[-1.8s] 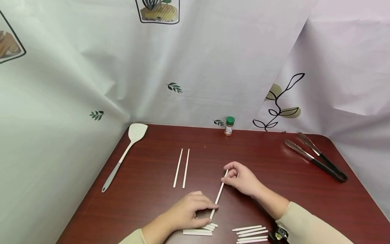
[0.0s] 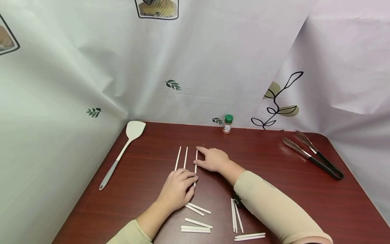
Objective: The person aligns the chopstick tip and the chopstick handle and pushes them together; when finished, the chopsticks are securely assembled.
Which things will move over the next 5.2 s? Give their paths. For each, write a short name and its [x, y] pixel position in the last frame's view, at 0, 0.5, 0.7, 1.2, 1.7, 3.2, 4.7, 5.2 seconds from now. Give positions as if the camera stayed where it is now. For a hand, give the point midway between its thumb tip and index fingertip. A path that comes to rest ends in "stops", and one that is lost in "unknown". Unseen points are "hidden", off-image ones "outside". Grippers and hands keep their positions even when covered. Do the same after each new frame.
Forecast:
white chopstick handle: [200, 208] [200, 208] [200, 208] [200, 208] [200, 208] [200, 209] [204, 203] [209, 205]
white chopstick handle: [194, 209] [194, 209] [194, 209] [194, 209] [194, 209] [196, 210] [202, 217] [202, 217]
white chopstick tip: [239, 217] [239, 216] [240, 215] [240, 215] [240, 215] [243, 220] [242, 203] [238, 205]
white chopstick tip: [233, 215] [231, 215] [231, 215] [231, 215] [231, 215] [244, 224] [244, 230] [244, 230]
white chopstick tip: [235, 217] [233, 217] [233, 217] [233, 217] [233, 217] [243, 226] [244, 234] [244, 234]
left hand: [193, 184] [191, 183] [191, 183] [191, 183] [198, 188] [201, 214] [206, 209] [210, 209]
right hand: [192, 156] [190, 155] [189, 154] [190, 154] [208, 182] [244, 226] [235, 205] [230, 209]

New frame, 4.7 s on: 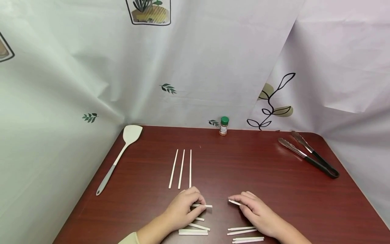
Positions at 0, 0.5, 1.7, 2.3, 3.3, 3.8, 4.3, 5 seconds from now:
white chopstick handle: [201, 205] [206, 206] [208, 210] [209, 210] [211, 211] [213, 212] [211, 204] [215, 209]
white chopstick tip: [238, 204] [235, 206] [225, 214] [225, 214] [225, 214] [225, 215] [234, 203] [234, 188]
left hand: [203, 211] [207, 210] [212, 215] [211, 215] [212, 215] [213, 216] [209, 207] [215, 222]
right hand: [231, 206] [226, 210] [219, 217] [220, 216] [218, 217] [217, 218] [224, 205] [235, 182]

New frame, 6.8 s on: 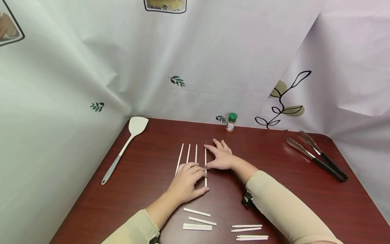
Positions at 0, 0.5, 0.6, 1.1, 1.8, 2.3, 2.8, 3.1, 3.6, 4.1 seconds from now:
left hand: [205, 185] [203, 183] [203, 183] [203, 183] [205, 186] [210, 199] [210, 213] [210, 218] [210, 224] [210, 222]
right hand: [203, 157] [202, 155] [202, 155] [201, 156] [210, 165] [227, 184] [227, 198] [225, 209] [228, 231] [231, 231]

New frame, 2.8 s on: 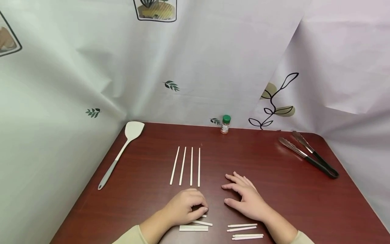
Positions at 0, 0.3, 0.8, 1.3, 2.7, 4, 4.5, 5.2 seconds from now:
white chopstick handle: [200, 215] [200, 215] [197, 214] [197, 214] [198, 207] [208, 209] [212, 214] [212, 215]
white chopstick handle: [200, 222] [200, 222] [202, 221] [203, 218] [204, 213] stops
white chopstick tip: [243, 225] [243, 225] [243, 225] [238, 224] [238, 218] [236, 217] stops
white chopstick tip: [241, 229] [241, 229] [241, 229] [237, 227] [234, 219] stops
left hand: [205, 213] [205, 218] [205, 224] [205, 222] [205, 217] [212, 214] [218, 219] [218, 221]
right hand: [222, 198] [220, 209] [223, 230] [226, 230] [227, 227] [222, 222] stops

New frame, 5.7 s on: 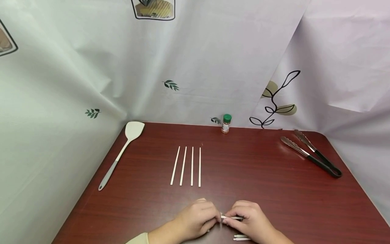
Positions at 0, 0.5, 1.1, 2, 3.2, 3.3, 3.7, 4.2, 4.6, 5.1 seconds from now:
white chopstick handle: hidden hidden hidden [213, 197] [210, 178] stops
white chopstick tip: [234, 218] [235, 219] [235, 219] [228, 168] [209, 158] stops
left hand: [217, 222] [220, 225] [222, 222] [213, 201] [210, 185] [209, 185] [209, 184] [210, 185] [212, 196] [212, 227]
right hand: [222, 224] [221, 225] [221, 223] [227, 163] [206, 157] [206, 157] [206, 157] [210, 156] [222, 170] [230, 206]

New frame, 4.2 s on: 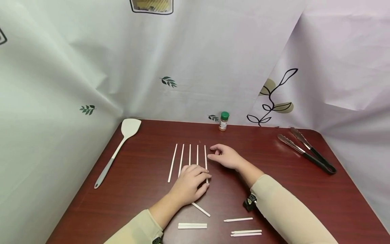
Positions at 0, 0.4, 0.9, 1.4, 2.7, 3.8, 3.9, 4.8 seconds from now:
white chopstick handle: [200, 209] [200, 209] [200, 209] [206, 215] [205, 208] [207, 205] [208, 205] [213, 210]
white chopstick handle: [193, 224] [193, 224] [193, 224] [199, 224] [201, 210] hidden hidden hidden
white chopstick handle: [193, 227] [193, 227] [196, 226] [199, 226] [208, 215] [209, 216] [209, 216] hidden
white chopstick tip: [238, 220] [238, 220] [238, 220] [238, 220] [233, 213] stops
white chopstick tip: [246, 232] [246, 232] [246, 232] [238, 233] hidden hidden hidden hidden
white chopstick tip: [246, 235] [246, 235] [246, 235] [236, 235] hidden hidden hidden hidden
left hand: [207, 182] [210, 194] [210, 225] [210, 228] [207, 211] [210, 207] [211, 208] [216, 216]
right hand: [207, 154] [220, 168] [228, 203] [226, 231] [222, 218] stops

